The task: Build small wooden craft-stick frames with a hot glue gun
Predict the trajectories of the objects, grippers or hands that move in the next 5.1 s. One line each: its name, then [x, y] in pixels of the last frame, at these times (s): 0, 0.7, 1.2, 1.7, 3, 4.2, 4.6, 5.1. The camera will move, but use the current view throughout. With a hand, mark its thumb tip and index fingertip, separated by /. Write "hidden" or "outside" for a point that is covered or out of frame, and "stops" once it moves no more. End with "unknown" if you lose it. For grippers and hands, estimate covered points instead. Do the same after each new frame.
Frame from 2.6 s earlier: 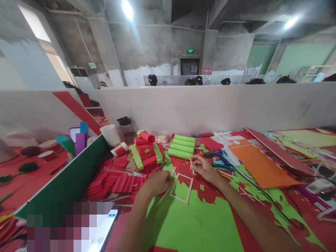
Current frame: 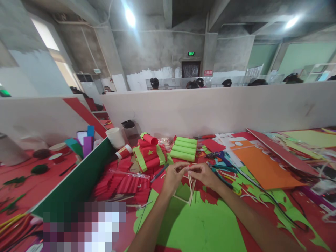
long wooden stick: [190, 183] [195, 161] [198, 159] [198, 160] [194, 162] [193, 165] stops
short wooden stick: [190, 176] [188, 162] [195, 166] [194, 166] hidden hidden hidden hidden
left hand: [190, 167]/[191, 168] [185, 162]/[184, 162] [194, 173]/[195, 167] [192, 172]/[194, 166] [195, 171]/[193, 174] [196, 175]/[196, 174] [196, 176]/[195, 177] [196, 175]/[193, 178]
right hand: [188, 173]/[185, 174] [193, 164]/[191, 159] [197, 160]/[196, 158] [196, 161]/[195, 160] [191, 167]/[191, 169] [190, 168]/[190, 169] [190, 169]/[190, 171] [191, 168]/[190, 167]

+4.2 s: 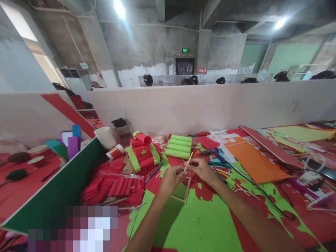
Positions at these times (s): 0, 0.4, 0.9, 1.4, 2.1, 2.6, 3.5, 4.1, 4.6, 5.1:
teal-handled cutting pliers: [219, 169] [219, 169] [219, 169] [209, 166] [200, 166] [200, 167] [196, 169] [195, 170] [194, 172] [192, 171]
left hand: [191, 173]/[191, 173] [191, 174]/[190, 175] [191, 173]/[188, 176] [190, 171]/[185, 175] [188, 170]/[184, 173] [189, 172]/[185, 176] [189, 176]/[184, 179] stops
right hand: [185, 166]/[185, 168] [185, 167]/[185, 170] [185, 166]/[185, 165] [208, 173]/[212, 167] [199, 168]/[196, 165] [197, 173]/[194, 167] [194, 173]/[193, 167] [194, 175]/[191, 169] [195, 174]/[192, 170] [193, 173]/[193, 175]

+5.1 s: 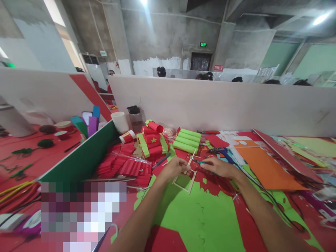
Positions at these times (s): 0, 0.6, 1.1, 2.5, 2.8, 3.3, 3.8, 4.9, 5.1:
teal-handled cutting pliers: [202, 163] [206, 156] [201, 163] [217, 162] [238, 169] stops
lime green sheet with ragged edge: [211, 217] [211, 217] [211, 217] [211, 217] [211, 217] [211, 217] [211, 217] [211, 217] [214, 223]
long wooden stick: [191, 159] [174, 155] [183, 157] [176, 157] hidden hidden hidden hidden hidden
left hand: [196, 169]/[191, 172] [179, 155]/[180, 149] [188, 164]/[192, 154] [179, 154]/[182, 152] [189, 164]/[193, 164] [188, 161]/[190, 159] [172, 157]/[173, 159] [211, 208]/[208, 191] [210, 208]/[208, 197]
right hand: [200, 166]/[200, 169] [202, 158]/[199, 153] [192, 166]/[191, 161] [213, 166]/[215, 159] [202, 158]/[199, 154] [198, 153]/[198, 157] [198, 160]/[196, 160] [202, 159]/[200, 159] [202, 158]/[200, 159]

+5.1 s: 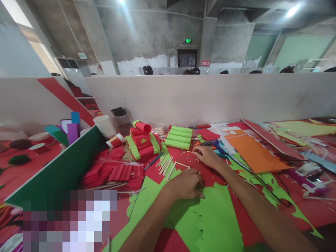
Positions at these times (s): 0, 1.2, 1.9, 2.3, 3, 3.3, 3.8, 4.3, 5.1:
square wooden stick frame: [180, 172] [180, 172] [178, 177] [174, 166] [182, 168] [182, 168] [185, 173] stops
lime green sheet with ragged edge: [208, 215] [203, 210] [214, 211] [203, 207] [194, 208] stops
short wooden stick: hidden hidden hidden hidden hidden hidden [197, 161] [191, 159] [185, 156]
left hand: [204, 200]/[202, 190] [190, 164]/[191, 166] [182, 166]/[184, 168] [178, 156]/[179, 159] [180, 156]/[179, 158] [180, 157]/[179, 160] [161, 156]/[165, 152] [159, 161]/[162, 158] [157, 160]/[159, 158]
right hand: [194, 153]/[193, 154] [199, 172]/[198, 172] [202, 178]/[201, 178] [196, 172]/[194, 172] [195, 170]/[191, 168] [198, 175]/[196, 177] [191, 157]/[193, 158] [190, 160]/[188, 157] [188, 161]/[186, 159]

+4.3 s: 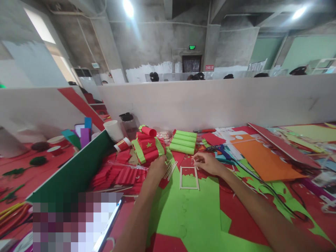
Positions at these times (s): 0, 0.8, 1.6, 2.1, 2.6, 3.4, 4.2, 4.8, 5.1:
short wooden stick: [196, 165] [190, 161] stops
small bunch of wooden sticks: [171, 170] [171, 170] [171, 170] [174, 168] [179, 166] [190, 164] [192, 154] [186, 158] [188, 157]
left hand: [164, 166]/[166, 163] [161, 164]/[164, 162] [163, 166]/[165, 164] [172, 171]/[171, 172] unknown
right hand: [195, 165]/[193, 162] [193, 167]/[190, 164] [192, 163]/[189, 166] [194, 163]/[191, 165] [193, 162]/[190, 163] [190, 160]/[189, 160] [194, 152]/[196, 152] [190, 157]/[192, 156] [192, 159]/[190, 156]

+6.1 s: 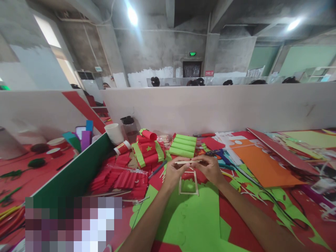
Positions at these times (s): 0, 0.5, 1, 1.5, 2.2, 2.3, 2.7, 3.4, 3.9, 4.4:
blue hot glue gun: [218, 153] [218, 153] [218, 153] [218, 153] [218, 153] [218, 153] [218, 153] [220, 153] [220, 140] [218, 147]
right hand: [192, 165]/[191, 161] [192, 165]/[191, 161] [192, 166]/[191, 162] [192, 166]/[191, 163] [191, 165]/[190, 162] [190, 166]/[190, 162] [201, 155]/[199, 152] [223, 157]/[227, 160] [223, 147]/[223, 147] [221, 152]/[221, 148]

